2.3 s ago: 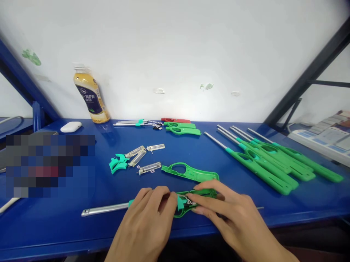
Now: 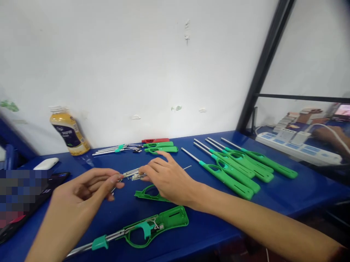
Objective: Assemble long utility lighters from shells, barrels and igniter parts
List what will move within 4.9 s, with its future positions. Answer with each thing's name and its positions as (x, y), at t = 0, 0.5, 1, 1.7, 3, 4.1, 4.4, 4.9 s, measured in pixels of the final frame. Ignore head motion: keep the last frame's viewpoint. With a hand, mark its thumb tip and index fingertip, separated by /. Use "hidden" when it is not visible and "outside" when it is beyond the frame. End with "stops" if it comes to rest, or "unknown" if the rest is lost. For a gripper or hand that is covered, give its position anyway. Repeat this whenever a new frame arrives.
green lighter body with metal barrel: (145, 228) (145, 228) (145, 228) (145, 228) (153, 229) (156, 216) (158, 215) (160, 214)
clear lighter fuel tank: (140, 176) (138, 178) (137, 182) (137, 195) (151, 163) (163, 180) (165, 188) (163, 191)
small red-handled screwdriver: (186, 168) (185, 170) (178, 174) (163, 181) (172, 163) (177, 169) (179, 176) (178, 179)
right hand: (146, 177)/(143, 174) (151, 178)/(140, 176) (145, 181)/(136, 180) (140, 184)/(138, 199) (149, 162)/(154, 172) (159, 179)/(166, 187) (163, 189)/(167, 195) (161, 190)/(166, 197)

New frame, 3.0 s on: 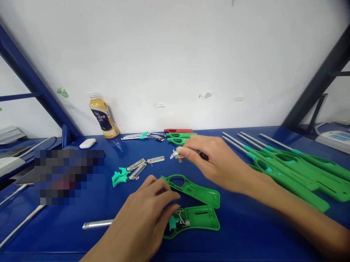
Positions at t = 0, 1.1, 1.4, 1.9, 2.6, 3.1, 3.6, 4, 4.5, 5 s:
green lighter body with metal barrel: (178, 221) (180, 209) (182, 208) stops
clear lighter fuel tank: (179, 153) (190, 172) (192, 181) (189, 184) (188, 186) (188, 186) (193, 182) stops
small red-handled screwdriver: (203, 156) (205, 163) (208, 171) (206, 174) (205, 175) (206, 176) (207, 172) stops
left hand: (171, 197)/(181, 200) (169, 193)/(174, 201) (174, 192)/(181, 195) (178, 192)/(184, 196) stops
right hand: (177, 151)/(181, 163) (185, 171)/(191, 180) (189, 182)/(192, 189) (187, 183)/(191, 191) (186, 185)/(191, 192) (187, 188)/(191, 194) (188, 191)/(188, 189) (188, 196)/(186, 191) (185, 194)/(184, 194) (189, 189)/(187, 193)

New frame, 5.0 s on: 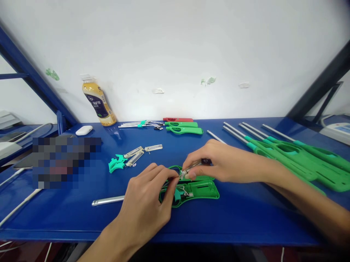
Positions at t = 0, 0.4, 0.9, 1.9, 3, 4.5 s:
green lighter cover shell: (194, 177) (194, 177) (194, 177) (194, 177) (194, 177) (186, 175)
clear lighter fuel tank: (188, 171) (189, 172) (195, 180) (196, 184) (192, 186) (198, 186)
small red-handled screwdriver: (206, 161) (207, 162) (220, 162) (248, 161) (245, 158) hidden
left hand: (175, 177)/(179, 181) (173, 183)/(179, 179) (180, 198)/(181, 189) (179, 196)/(175, 184) (176, 196)/(186, 188) (136, 189)/(164, 172)
right hand: (185, 176)/(183, 180) (186, 177)/(187, 179) (189, 189)/(194, 185) (193, 189)/(195, 190) (193, 185)/(193, 189) (195, 177)/(189, 168)

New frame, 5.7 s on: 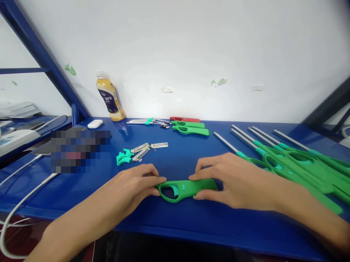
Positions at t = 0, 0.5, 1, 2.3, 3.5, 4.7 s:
green lighter body with metal barrel: (175, 193) (175, 194) (173, 194) (182, 187) (181, 183) (195, 179)
green lighter cover shell: (189, 188) (189, 190) (187, 190) (199, 185) (190, 179) (193, 177)
small red-handled screwdriver: hidden hidden (248, 165) hidden hidden (232, 148)
left hand: (155, 188)/(169, 186) (157, 185)/(168, 191) (143, 189)/(157, 176) (149, 170)/(171, 165) (168, 180)/(167, 189) (151, 148)/(154, 152)
right hand: (197, 197)/(192, 188) (197, 197)/(191, 185) (198, 193)/(190, 182) (195, 198)/(192, 193) (194, 185)/(194, 186) (232, 161)/(222, 151)

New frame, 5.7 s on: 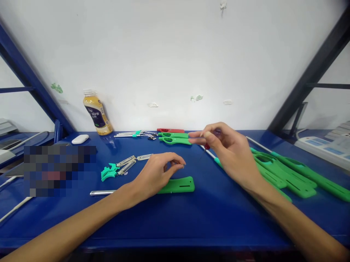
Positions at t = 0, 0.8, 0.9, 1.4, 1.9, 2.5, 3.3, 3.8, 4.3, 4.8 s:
green lighter body with metal barrel: (170, 186) (170, 186) (170, 186) (183, 185) (183, 185) (183, 185) (177, 186) stops
green lighter cover shell: (174, 185) (174, 185) (174, 185) (184, 184) (186, 185) (186, 186) (181, 184) stops
small red-handled screwdriver: (208, 143) (207, 148) (207, 149) (206, 150) (201, 154) (198, 156) (191, 160) (190, 159) (189, 159) (188, 156)
left hand: (182, 165)/(185, 168) (187, 171)/(189, 174) (188, 170)/(190, 174) (190, 176)/(196, 166) (188, 179)/(197, 171) (189, 178)/(194, 179) (190, 190)/(190, 182) stops
right hand: (202, 130)/(202, 135) (207, 134)/(200, 135) (208, 133)/(201, 133) (211, 134)/(195, 137) (201, 141)/(186, 141) (199, 144)/(184, 140) (190, 153)/(178, 145) (189, 153)/(180, 145) (188, 154)/(175, 147) (192, 153)/(178, 142)

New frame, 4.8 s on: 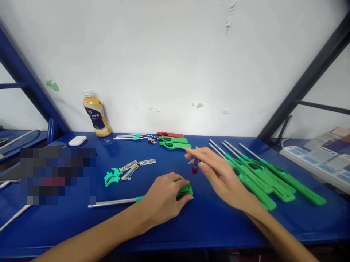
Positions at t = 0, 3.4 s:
green lighter body with metal barrel: (180, 191) (219, 179)
green lighter cover shell: (184, 190) (226, 186)
left hand: (192, 196)/(191, 188) (176, 152)/(182, 151)

